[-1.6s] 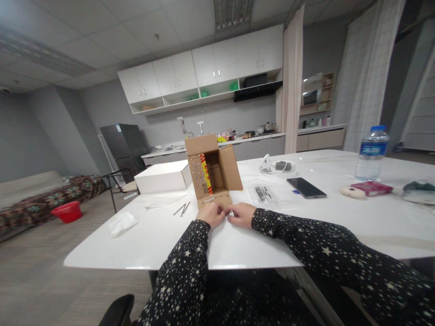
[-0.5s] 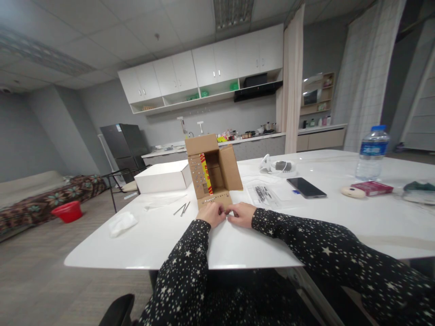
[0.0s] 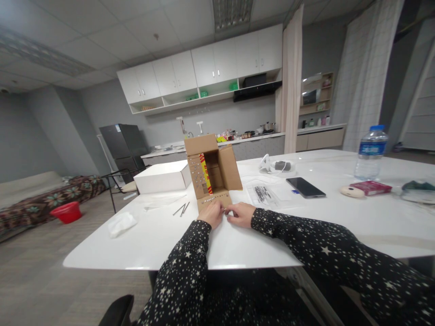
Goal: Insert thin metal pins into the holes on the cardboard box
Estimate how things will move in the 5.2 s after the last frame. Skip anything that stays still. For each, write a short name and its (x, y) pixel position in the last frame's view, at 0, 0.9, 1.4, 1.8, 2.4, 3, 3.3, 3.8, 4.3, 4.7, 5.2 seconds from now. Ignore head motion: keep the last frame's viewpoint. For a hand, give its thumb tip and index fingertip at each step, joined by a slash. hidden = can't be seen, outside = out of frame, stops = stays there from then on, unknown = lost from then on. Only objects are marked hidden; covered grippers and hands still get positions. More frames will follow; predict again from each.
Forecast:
thin metal pin: (223, 209) (210, 195) (210, 196) (210, 197) (211, 198) (212, 198) (211, 198) (212, 199) hidden hidden hidden
left hand: (222, 209)/(222, 210) (213, 194)/(214, 194) (212, 195)/(214, 194) (213, 196)/(214, 194) (214, 197)/(215, 195) (215, 196)/(217, 194) (214, 196)/(215, 195) (213, 198)/(214, 198) (214, 202)/(216, 199) stops

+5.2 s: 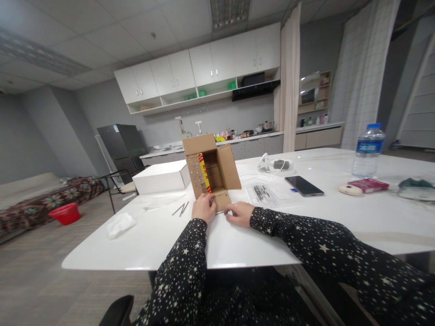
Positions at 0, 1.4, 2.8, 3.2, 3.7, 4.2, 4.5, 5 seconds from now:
thin metal pin: (220, 213) (222, 211) (211, 196) (210, 197) (210, 196) hidden hidden hidden
left hand: (213, 202)/(215, 197) (221, 212)/(221, 211) (213, 196)/(214, 196) (212, 196)/(213, 195) (211, 196)/(213, 195) (214, 195)/(216, 192) stops

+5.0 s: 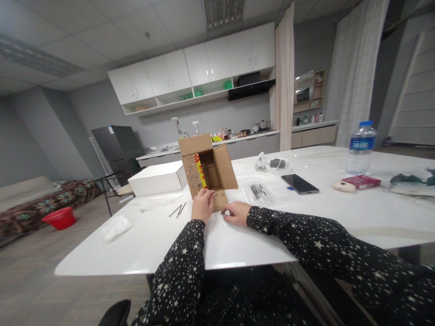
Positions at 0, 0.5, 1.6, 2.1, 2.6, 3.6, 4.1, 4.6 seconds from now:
left hand: (212, 195)/(215, 193) (211, 197)/(213, 196) (211, 196)/(214, 194) (212, 197)/(215, 195) (212, 199)/(215, 196) (223, 209)/(224, 212) stops

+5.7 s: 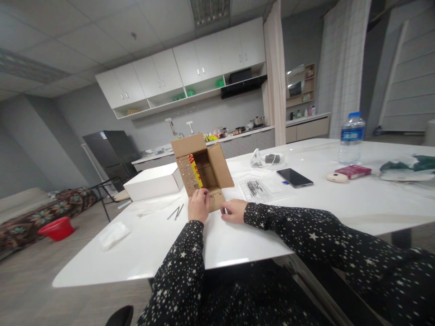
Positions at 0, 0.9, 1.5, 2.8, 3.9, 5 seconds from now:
left hand: (207, 195)/(208, 194) (210, 194)/(210, 195) (212, 195)/(212, 195) (211, 201)/(213, 197) (213, 202)/(214, 197) (220, 208)/(222, 209)
right hand: (223, 218)/(224, 216) (224, 217)/(224, 216) (224, 217)/(224, 215) (223, 217)/(224, 216) (224, 217)/(224, 216) (233, 210)/(230, 205)

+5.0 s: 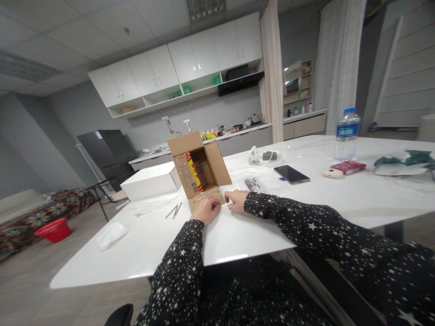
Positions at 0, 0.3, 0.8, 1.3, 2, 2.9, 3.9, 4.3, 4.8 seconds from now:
left hand: (217, 206)/(220, 206) (211, 197)/(213, 196) (190, 188)/(192, 190) (191, 197)/(192, 196) (196, 202)/(196, 200) (197, 198)/(195, 198) (209, 207)/(209, 205) (211, 208)/(212, 209) (213, 210)/(214, 210)
right hand: (230, 207)/(227, 202) (230, 200)/(224, 199) (227, 200)/(224, 196) (227, 208)/(223, 204) (227, 208)/(223, 204) (227, 208)/(223, 205) (226, 208)/(223, 205) (224, 209)/(222, 209) (223, 213)/(218, 212)

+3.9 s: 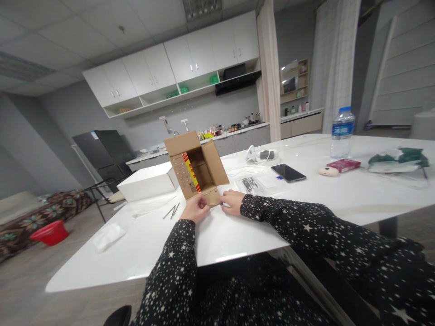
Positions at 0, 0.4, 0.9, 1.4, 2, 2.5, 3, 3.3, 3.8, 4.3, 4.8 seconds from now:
left hand: (207, 207)/(207, 205) (209, 209)/(210, 209) (210, 210)/(212, 210) (202, 202)/(203, 197) (197, 201)/(198, 196) (195, 201)/(197, 195) (198, 201)/(198, 198) (198, 201)/(198, 200) (196, 196)/(196, 196) (207, 205)/(209, 203) (208, 203)/(210, 202)
right hand: (224, 208)/(221, 205) (221, 209)/(220, 209) (220, 213)/(216, 212) stops

